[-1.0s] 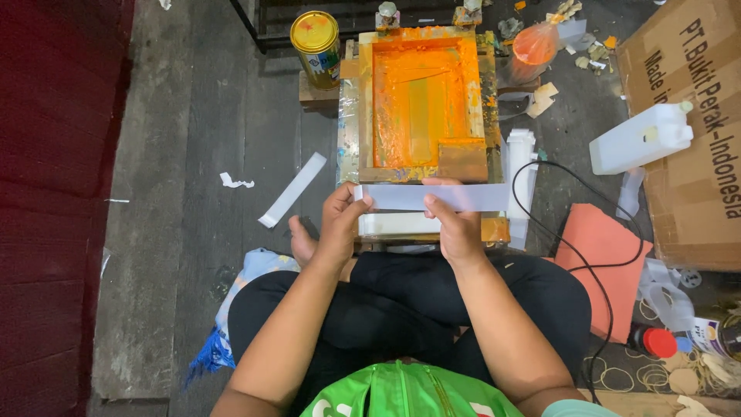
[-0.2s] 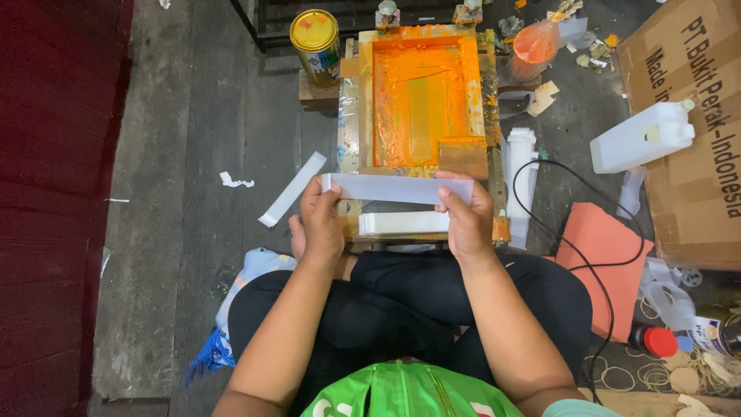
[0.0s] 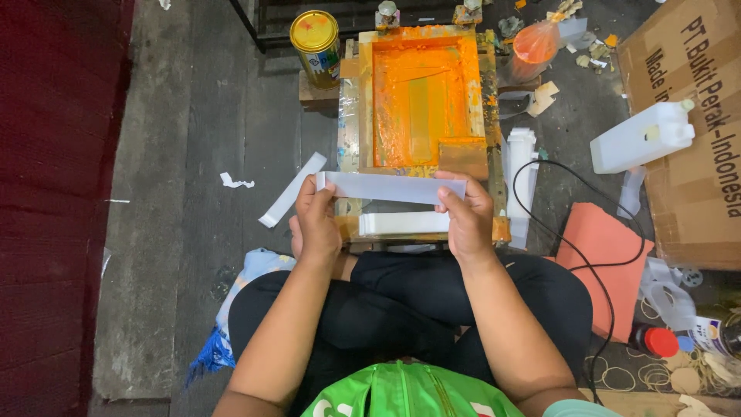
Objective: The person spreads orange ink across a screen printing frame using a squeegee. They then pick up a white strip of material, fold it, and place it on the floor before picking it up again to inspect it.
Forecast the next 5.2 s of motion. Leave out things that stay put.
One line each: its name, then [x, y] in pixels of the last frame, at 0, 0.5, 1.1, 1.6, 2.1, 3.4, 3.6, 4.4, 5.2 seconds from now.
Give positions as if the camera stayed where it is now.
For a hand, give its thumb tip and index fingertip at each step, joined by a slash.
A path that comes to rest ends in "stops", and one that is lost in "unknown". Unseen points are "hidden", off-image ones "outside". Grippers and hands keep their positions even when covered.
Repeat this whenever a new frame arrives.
translucent white strip: [391, 188] [391, 188] [381, 185] [380, 179] [382, 180] [363, 201] [361, 198] [388, 181] [398, 175]
left hand: [332, 187]/[332, 187] [332, 186]/[332, 189] [321, 184]/[321, 188] [324, 184]/[326, 188] [325, 182]/[328, 182] [392, 203]/[386, 184] [387, 198]/[380, 179] [351, 182]/[352, 178] [335, 176]/[333, 169]
right hand: [440, 189]/[440, 172] [439, 188]/[438, 171] [451, 184]/[447, 170] [451, 177]/[447, 169] [456, 177]/[448, 172] [420, 196]/[415, 190] [428, 193]/[421, 186] [463, 178]/[459, 170] [465, 178]/[461, 174]

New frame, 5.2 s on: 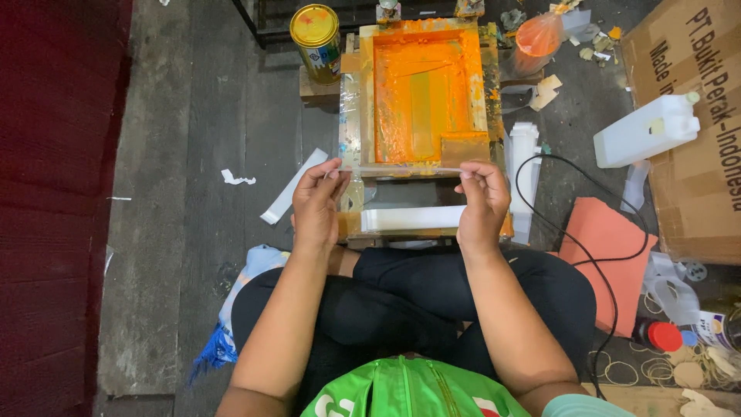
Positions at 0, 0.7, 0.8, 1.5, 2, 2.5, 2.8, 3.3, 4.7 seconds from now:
translucent white strip: [399, 170] [403, 171] [405, 171] [408, 172] [424, 182] [446, 194] [455, 203] [455, 207] [419, 198]
left hand: [336, 172]/[334, 165] [326, 195]/[334, 171] [327, 185]/[336, 165] [341, 179]/[337, 163] [354, 185]/[349, 171] [378, 193]/[374, 178] [391, 199]/[388, 185] [401, 205]/[396, 189] [348, 191]/[351, 183]
right hand: [467, 173]/[463, 169] [482, 187]/[474, 177] [474, 177]/[473, 171] [460, 174]/[480, 151] [434, 190]/[436, 164] [416, 199]/[412, 177] [409, 202]/[405, 182] [403, 205]/[396, 190] [416, 196]/[406, 185]

